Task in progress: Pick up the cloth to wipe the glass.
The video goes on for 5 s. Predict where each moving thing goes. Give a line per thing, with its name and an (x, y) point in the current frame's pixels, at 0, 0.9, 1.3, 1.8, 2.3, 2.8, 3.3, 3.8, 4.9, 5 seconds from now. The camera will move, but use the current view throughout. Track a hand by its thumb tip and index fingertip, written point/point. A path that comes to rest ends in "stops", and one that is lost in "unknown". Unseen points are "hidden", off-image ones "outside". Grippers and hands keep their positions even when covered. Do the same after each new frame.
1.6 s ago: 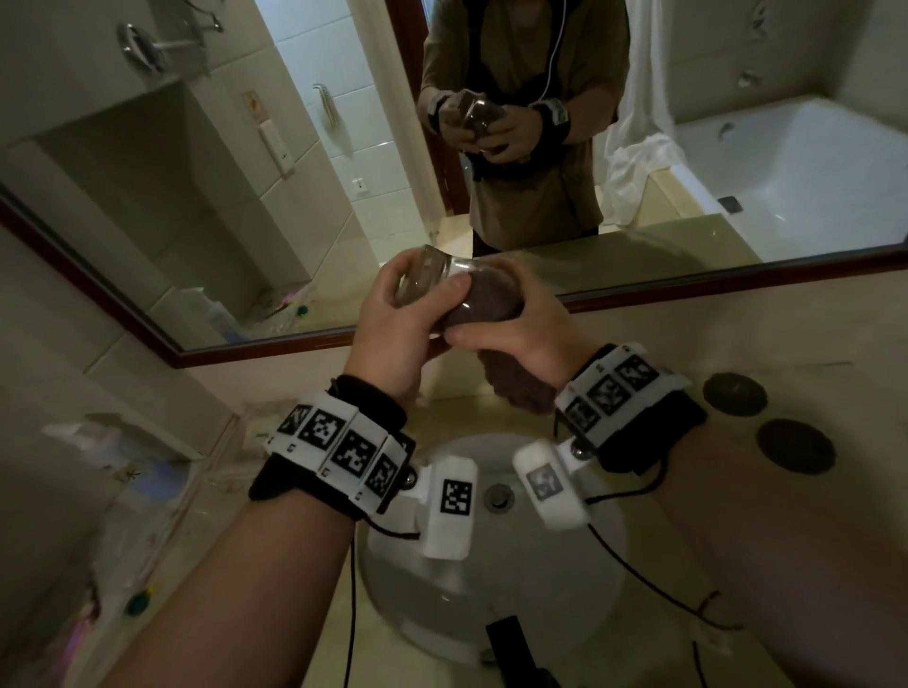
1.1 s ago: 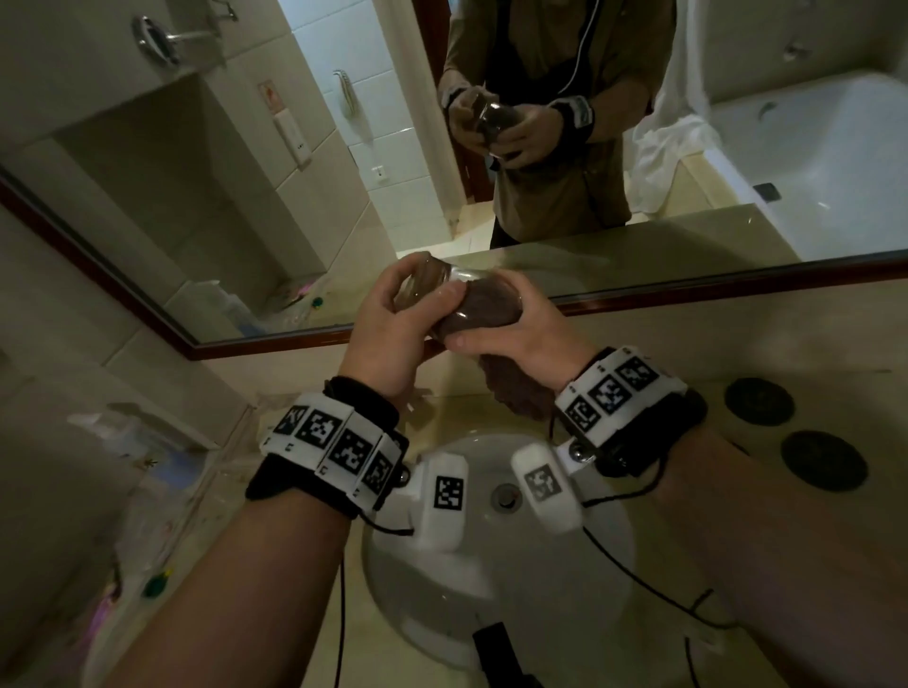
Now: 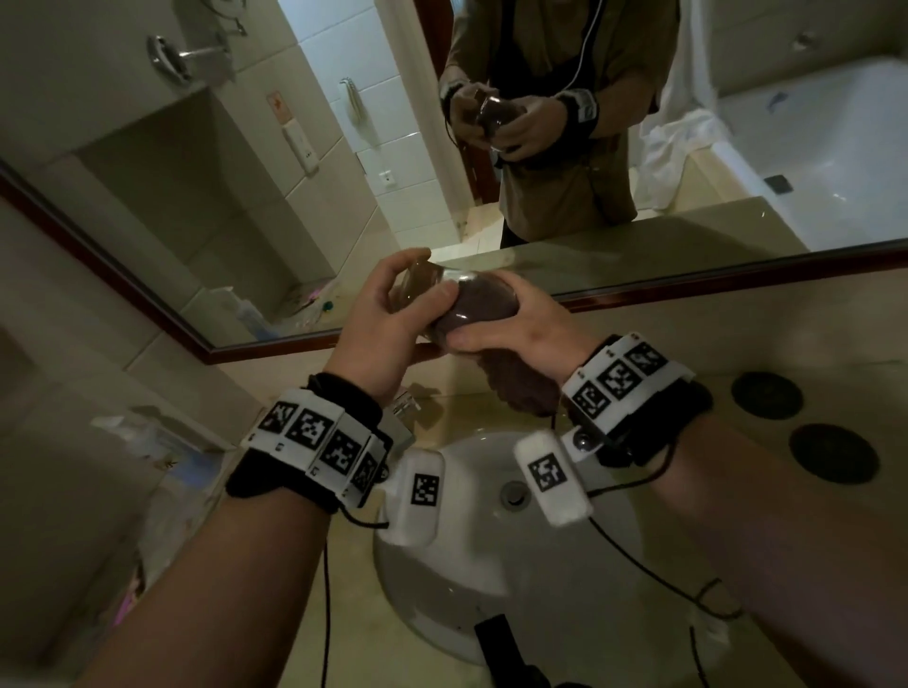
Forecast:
dark brown cloth: (505, 343) (495, 344) (485, 326) (488, 335) (488, 332) (491, 343) (488, 344) (480, 323) (498, 346) (478, 322)
clear drinking glass: (454, 299) (446, 293) (451, 291) (447, 289) (447, 282) (442, 286) (439, 295) (443, 284) (447, 291) (441, 291)
left hand: (451, 284)/(437, 252) (441, 277)/(425, 257) (437, 276)/(425, 254) (441, 279)/(422, 246) (434, 266)/(421, 248) (439, 271)/(424, 254) (434, 276)/(419, 263) (436, 266)/(428, 257) (430, 284)/(419, 257) (424, 267)/(418, 257)
right hand: (445, 341)/(460, 284) (425, 340)/(448, 275) (422, 344)/(457, 261) (427, 337)/(457, 271) (427, 336)/(460, 259) (419, 337)/(441, 269) (424, 346)/(445, 273) (424, 337)/(453, 254) (432, 329)/(447, 262) (424, 335)/(446, 251)

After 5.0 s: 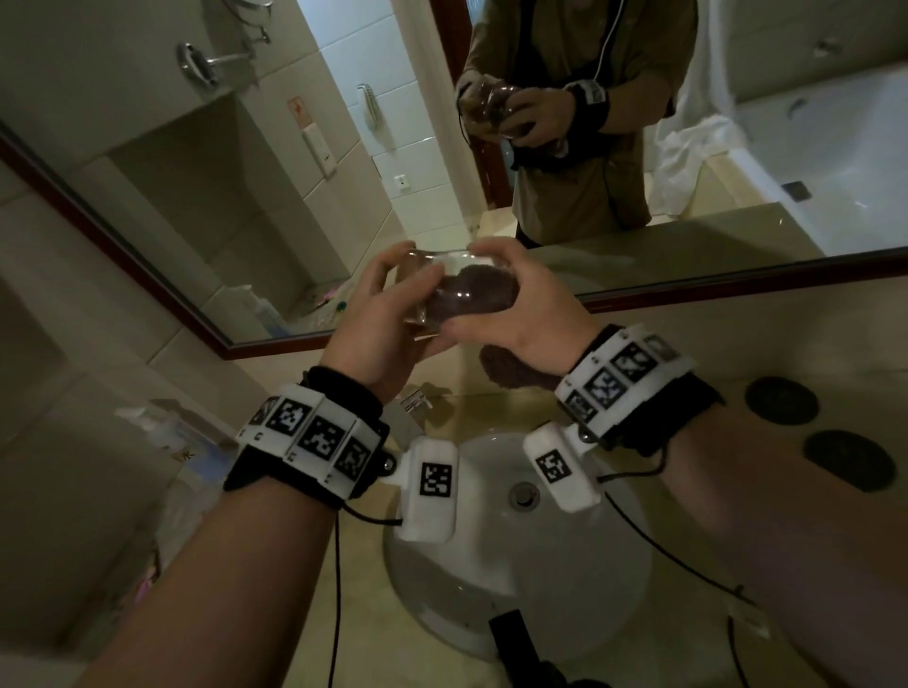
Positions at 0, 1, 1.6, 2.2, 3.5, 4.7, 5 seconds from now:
dark brown cloth: (494, 318) (499, 322) (480, 307) (472, 297) (481, 344) (494, 355) (509, 331)
clear drinking glass: (458, 288) (459, 290) (460, 290) (447, 283) (430, 289) (456, 299) (473, 277)
left hand: (442, 264)/(437, 255) (449, 266)/(443, 252) (437, 243)/(445, 256) (435, 247)/(438, 253) (422, 280)/(409, 247) (442, 285)/(432, 256) (461, 262)/(456, 252)
right hand: (441, 329)/(464, 249) (448, 331)/(465, 252) (431, 345)/(457, 243) (431, 338)/(457, 232) (419, 341)/(437, 268) (437, 338)/(456, 281) (450, 324)/(480, 258)

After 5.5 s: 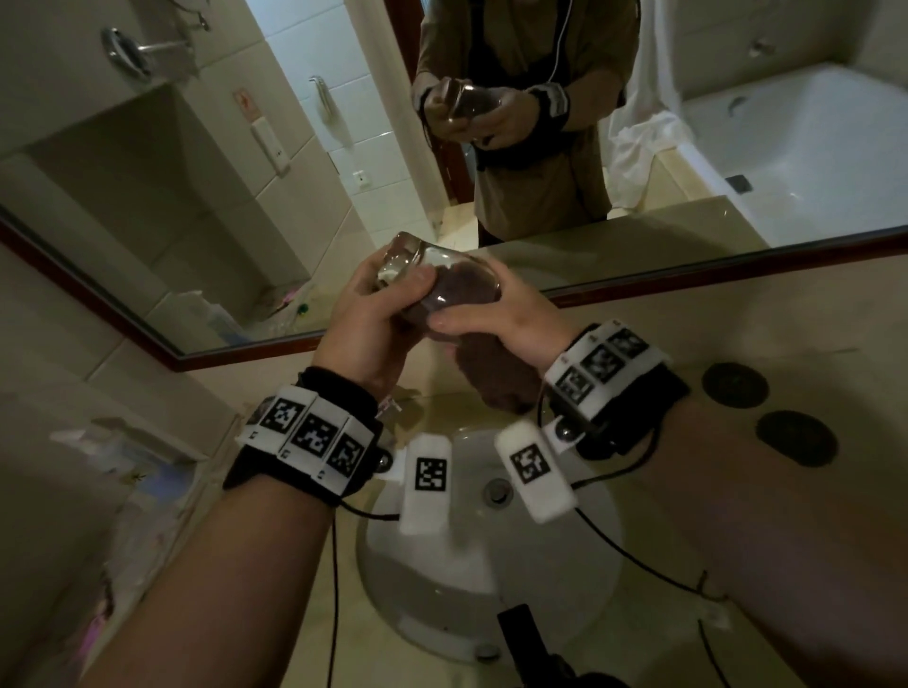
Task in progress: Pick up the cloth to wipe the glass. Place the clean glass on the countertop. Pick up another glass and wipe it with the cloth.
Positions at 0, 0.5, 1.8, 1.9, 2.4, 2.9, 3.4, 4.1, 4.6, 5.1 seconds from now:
dark brown cloth: (490, 345) (483, 340) (763, 331) (788, 334) (848, 349) (843, 371) (835, 377) (807, 366) (733, 371) (727, 387)
clear drinking glass: (441, 284) (437, 288) (620, 317) (643, 321) (724, 353) (716, 373) (728, 383) (734, 377) (738, 372) (743, 366)
left hand: (438, 265)/(428, 261) (446, 265)/(447, 270) (669, 304)/(627, 285) (709, 305)/(659, 285) (769, 339)/(731, 314) (752, 357)/(721, 332) (757, 375)/(729, 340) (761, 369)/(728, 332) (668, 396)/(643, 376) (678, 451)/(646, 398)
right hand: (420, 331)/(444, 272) (432, 342)/(453, 262) (749, 302)/(758, 287) (771, 305)/(778, 291) (838, 327)/(873, 304) (845, 353)/(873, 341) (834, 364)/(862, 352) (799, 349)/(821, 343) (724, 355)/(744, 339) (723, 376)/(747, 358)

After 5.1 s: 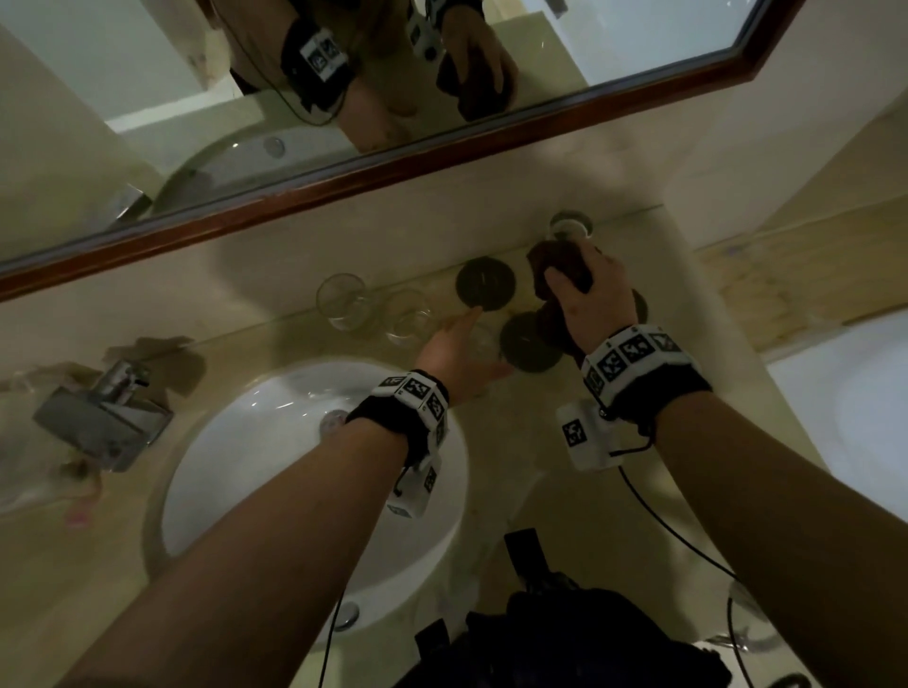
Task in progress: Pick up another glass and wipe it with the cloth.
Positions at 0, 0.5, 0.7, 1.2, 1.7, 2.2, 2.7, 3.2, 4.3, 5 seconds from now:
dark brown cloth: (556, 279) (569, 286) (542, 279) (359, 348) (168, 375) (0, 425) (88, 370) (117, 324) (198, 271) (169, 266)
clear drinking glass: (478, 349) (490, 346) (469, 315) (214, 369) outside outside outside outside (41, 310) outside
left hand: (512, 364)/(474, 303) (510, 364)/(486, 308) (498, 331)/(459, 271) (252, 380)/(166, 328) (40, 493)/outside outside (39, 491)/outside (47, 399)/outside (134, 381)/(14, 237) (87, 327)/outside
right hand: (552, 268)/(574, 239) (562, 273)/(585, 244) (530, 264)/(549, 239) (322, 303)/(329, 284) (84, 313)/(103, 277) outside outside outside/(5, 185) (117, 185)/(84, 163) (93, 162)/(64, 128)

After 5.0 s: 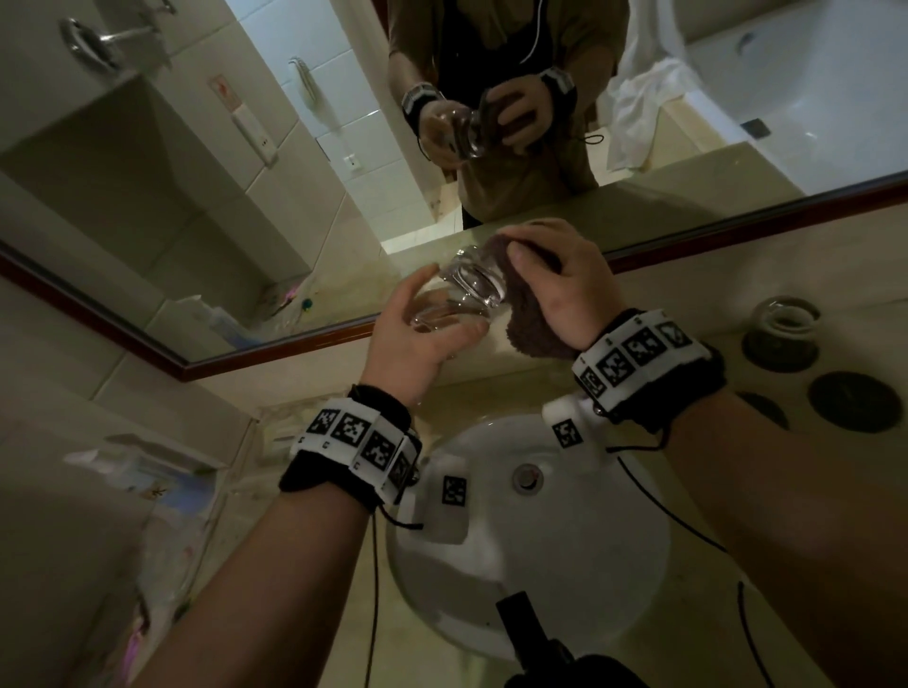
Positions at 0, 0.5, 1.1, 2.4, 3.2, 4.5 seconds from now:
dark brown cloth: (525, 301) (502, 299) (513, 296) (502, 355) (513, 332) (511, 323)
clear drinking glass: (460, 295) (452, 268) (460, 256) (443, 323) (459, 304) (459, 277)
left hand: (486, 327)/(442, 266) (449, 267)/(455, 274) (468, 246)/(458, 237) (442, 312)/(438, 300) (458, 284)/(458, 285) (455, 268)/(453, 269)
right hand: (513, 247)/(499, 233) (498, 252)/(493, 201) (509, 235)/(505, 206) (491, 290)/(479, 266) (503, 275)/(486, 252) (507, 254)/(491, 240)

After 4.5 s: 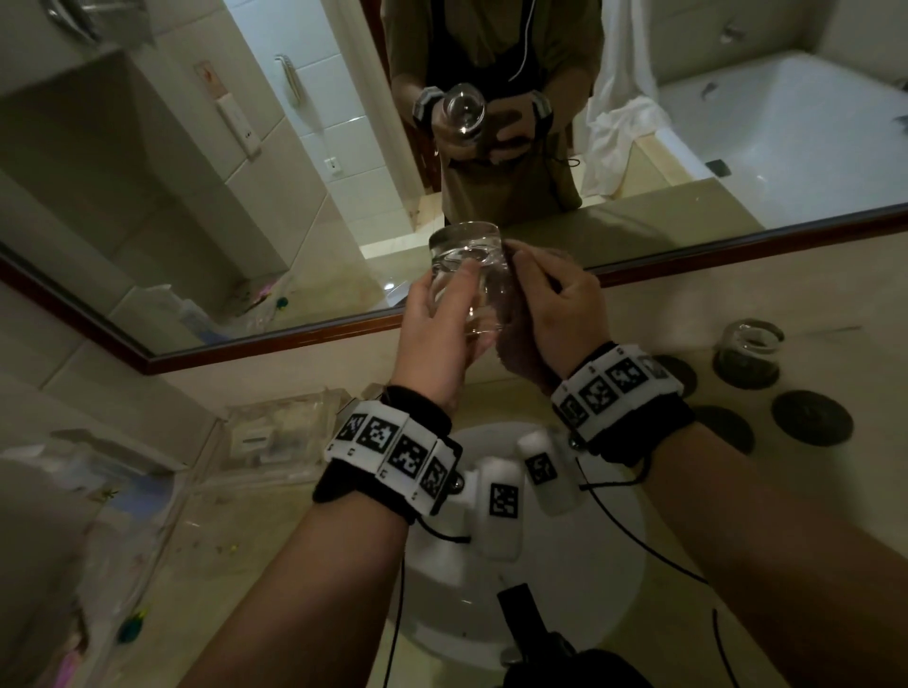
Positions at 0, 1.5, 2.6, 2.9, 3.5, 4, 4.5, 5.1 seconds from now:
dark brown cloth: (518, 323) (502, 328) (462, 342) (443, 369) (542, 361) (506, 351) (450, 375) (451, 380)
clear drinking glass: (470, 275) (450, 293) (396, 312) (388, 336) (470, 327) (452, 321) (410, 341) (403, 343)
left hand: (469, 265)/(461, 267) (457, 264)/(461, 269) (381, 278)/(400, 293) (383, 301)/(382, 296) (460, 297)/(463, 302) (441, 307)/(441, 308) (403, 315)/(421, 318) (383, 318)/(422, 320)
right hand: (519, 255)/(503, 241) (496, 258)/(480, 247) (441, 268)/(435, 254) (419, 299)/(413, 281) (508, 283)/(495, 280) (480, 283)/(472, 279) (431, 316)/(427, 296) (430, 319)/(430, 304)

